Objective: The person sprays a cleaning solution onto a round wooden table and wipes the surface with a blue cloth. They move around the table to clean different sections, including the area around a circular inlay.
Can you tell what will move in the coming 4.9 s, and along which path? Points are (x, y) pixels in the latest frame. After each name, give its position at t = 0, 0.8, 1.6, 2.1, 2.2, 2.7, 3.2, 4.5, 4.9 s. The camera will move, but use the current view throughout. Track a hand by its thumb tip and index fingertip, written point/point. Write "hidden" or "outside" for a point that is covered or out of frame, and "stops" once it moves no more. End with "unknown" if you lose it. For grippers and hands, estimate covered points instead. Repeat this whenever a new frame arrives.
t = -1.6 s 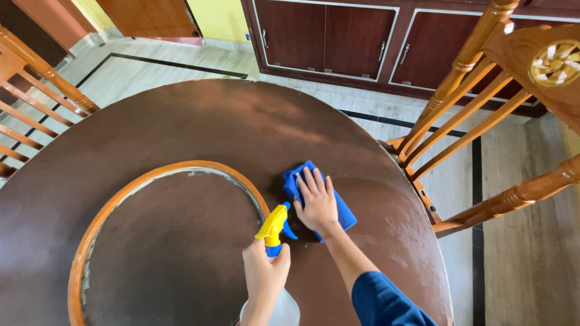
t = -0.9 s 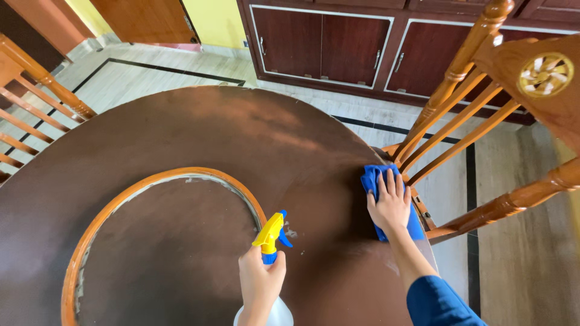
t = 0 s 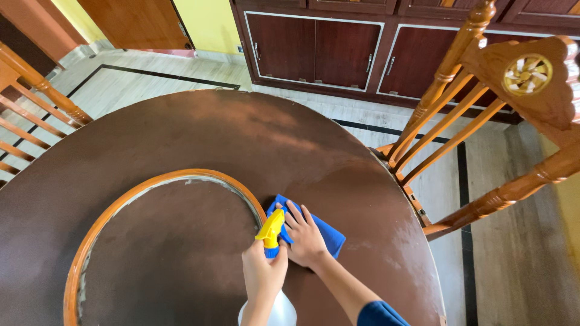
white spray bottle with yellow and blue nozzle: (269, 288) (269, 278) (266, 285) (266, 288) (265, 289) (267, 282) (276, 269) (288, 246) (281, 244)
folded blue cloth: (306, 228) (334, 173) (361, 219) (299, 210) (297, 199) (354, 174) (365, 212) (367, 211) (309, 210)
left hand: (284, 243)/(274, 246) (279, 251)/(271, 236) (279, 247)/(272, 241) (278, 249)/(270, 252) (277, 250)/(270, 248) (277, 254)/(268, 239) (268, 222)/(263, 220) (275, 192)/(273, 189) (265, 194)/(258, 186)
right hand: (281, 242)/(275, 216) (314, 170)/(317, 151) (339, 213)/(345, 191) (281, 217)/(272, 190) (277, 204)/(274, 179) (333, 169)/(341, 150) (344, 208)/(351, 185) (344, 208)/(351, 186) (286, 222)/(278, 198)

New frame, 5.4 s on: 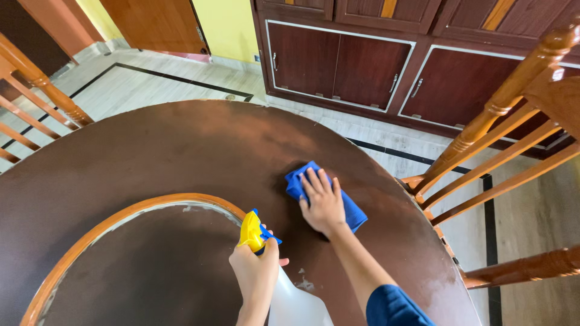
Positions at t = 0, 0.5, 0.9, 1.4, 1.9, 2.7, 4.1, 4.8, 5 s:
white spray bottle with yellow and blue nozzle: (283, 290) (279, 284) (280, 285) (281, 285) (272, 272) (264, 264) outside outside outside
folded blue cloth: (325, 198) (374, 181) (359, 209) (290, 211) (302, 167) (361, 168) outside outside outside
left hand: (272, 238)/(268, 227) (271, 235)/(266, 226) (272, 239)/(267, 229) (274, 240)/(268, 237) (271, 240)/(264, 226) (271, 244)/(263, 229) outside outside outside
right hand: (303, 199)/(303, 175) (351, 173)/(360, 155) (335, 210)/(335, 187) (269, 228)/(259, 207) (281, 171)/(281, 153) (340, 161)/(347, 145) outside outside outside

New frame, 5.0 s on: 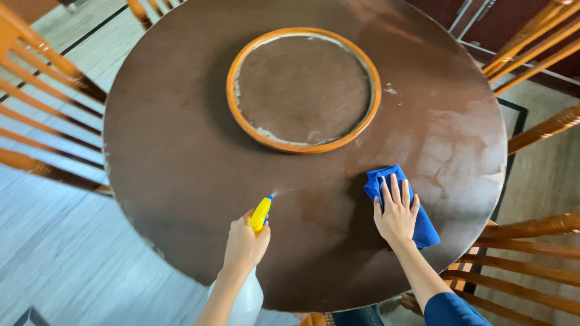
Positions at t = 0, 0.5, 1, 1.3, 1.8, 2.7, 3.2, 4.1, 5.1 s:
white spray bottle with yellow and blue nozzle: (241, 273) (220, 290) (221, 304) outside outside outside outside outside (149, 285)
folded blue cloth: (401, 206) (310, 188) (308, 244) (348, 209) (337, 286) (291, 281) (239, 251) (241, 264) (272, 171)
left hand: (264, 223)/(262, 213) (231, 242)/(231, 232) (234, 245)/(234, 236) (251, 267)/(250, 256) (268, 298)/(269, 282) (212, 302)/(215, 287) (168, 276)/(174, 262) (165, 273)/(175, 261) (175, 229)/(179, 218)
right hand: (376, 198)/(385, 180) (285, 190)/(285, 167) (297, 268)/(273, 246) (327, 218)/(319, 193) (324, 315)/(303, 290) (274, 308)/(255, 285) (220, 273)/(203, 250) (225, 289)/(203, 263) (250, 175)/(250, 155)

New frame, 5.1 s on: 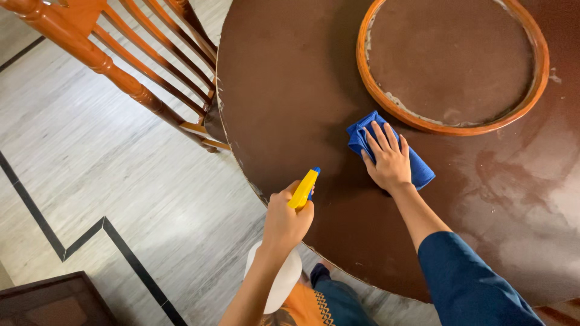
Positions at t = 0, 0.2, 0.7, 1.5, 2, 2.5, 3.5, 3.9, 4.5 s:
white spray bottle with yellow and blue nozzle: (279, 252) (274, 234) (273, 220) (241, 194) (233, 188) (221, 178) (224, 167) (223, 165) (235, 179)
folded blue cloth: (390, 152) (394, 166) (426, 207) (367, 167) (318, 236) (362, 143) (325, 146) (358, 130) (368, 206)
left hand: (306, 200)/(309, 188) (307, 184)/(310, 171) (309, 173)/(309, 162) (272, 150)/(279, 142) (265, 146)/(274, 140) (254, 143)/(262, 137) (254, 139)/(264, 131) (253, 136)/(264, 130) (270, 143)/(279, 138)
right hand: (363, 152)/(367, 130) (367, 168)/(372, 143) (402, 190)/(423, 172) (341, 163)/(349, 139) (291, 254)/(282, 221) (336, 136)/(345, 114) (298, 150)/(301, 123) (334, 125)/(345, 103) (341, 201)/(352, 176)

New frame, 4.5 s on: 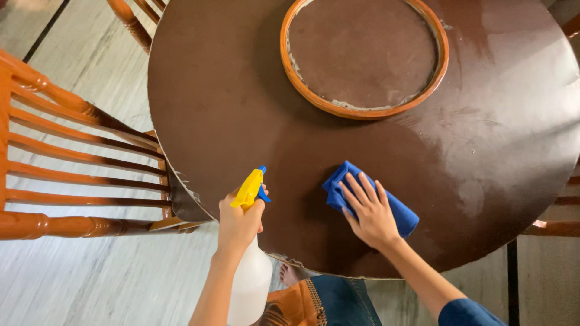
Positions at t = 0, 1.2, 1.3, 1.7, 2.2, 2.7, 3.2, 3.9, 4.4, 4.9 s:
white spray bottle with yellow and blue nozzle: (246, 254) (257, 208) (255, 210) (235, 203) (177, 184) (183, 196) (181, 203) (153, 172) (137, 157) (131, 157)
folded blue cloth: (370, 200) (367, 214) (366, 209) (345, 166) (288, 125) (262, 209) (240, 178) (280, 108) (274, 104) (214, 145)
left hand: (258, 200)/(264, 190) (261, 146)/(263, 149) (259, 149)/(259, 151) (230, 148)/(233, 143) (175, 140)/(182, 129) (175, 148)/(180, 137) (167, 162)/(169, 148) (150, 134)/(158, 121) (136, 122)/(146, 109) (133, 118)/(140, 108)
right hand: (345, 209)/(342, 183) (340, 221)/(338, 193) (341, 215)/(339, 188) (319, 169)/(322, 144) (263, 130)/(263, 105) (244, 240)/(224, 214) (230, 205)/(205, 183) (259, 108)/(263, 85) (253, 98)/(261, 77) (195, 167)/(180, 139)

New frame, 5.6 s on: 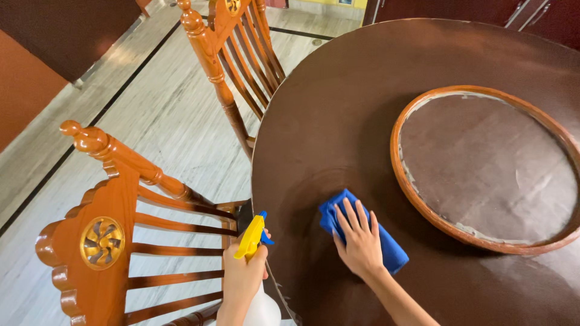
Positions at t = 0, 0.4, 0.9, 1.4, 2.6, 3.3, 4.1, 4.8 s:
white spray bottle with yellow and blue nozzle: (254, 286) (235, 293) (233, 286) (240, 273) (243, 274) (286, 304) outside (332, 274)
folded blue cloth: (362, 232) (312, 192) (312, 280) (289, 230) (368, 195) (348, 288) (554, 319) (474, 299)
left hand: (261, 247)/(266, 232) (239, 263)/(242, 240) (236, 251)/(242, 234) (243, 242)/(248, 227) (244, 242)/(249, 224) (291, 260)/(297, 239) (354, 305)/(359, 281) (348, 224)/(350, 219)
right hand: (335, 233)/(337, 207) (286, 195)/(286, 172) (298, 308)/(273, 285) (275, 255)/(257, 228) (345, 190)/(354, 168) (329, 310)/(313, 275) (517, 297)/(537, 276) (445, 302)/(454, 277)

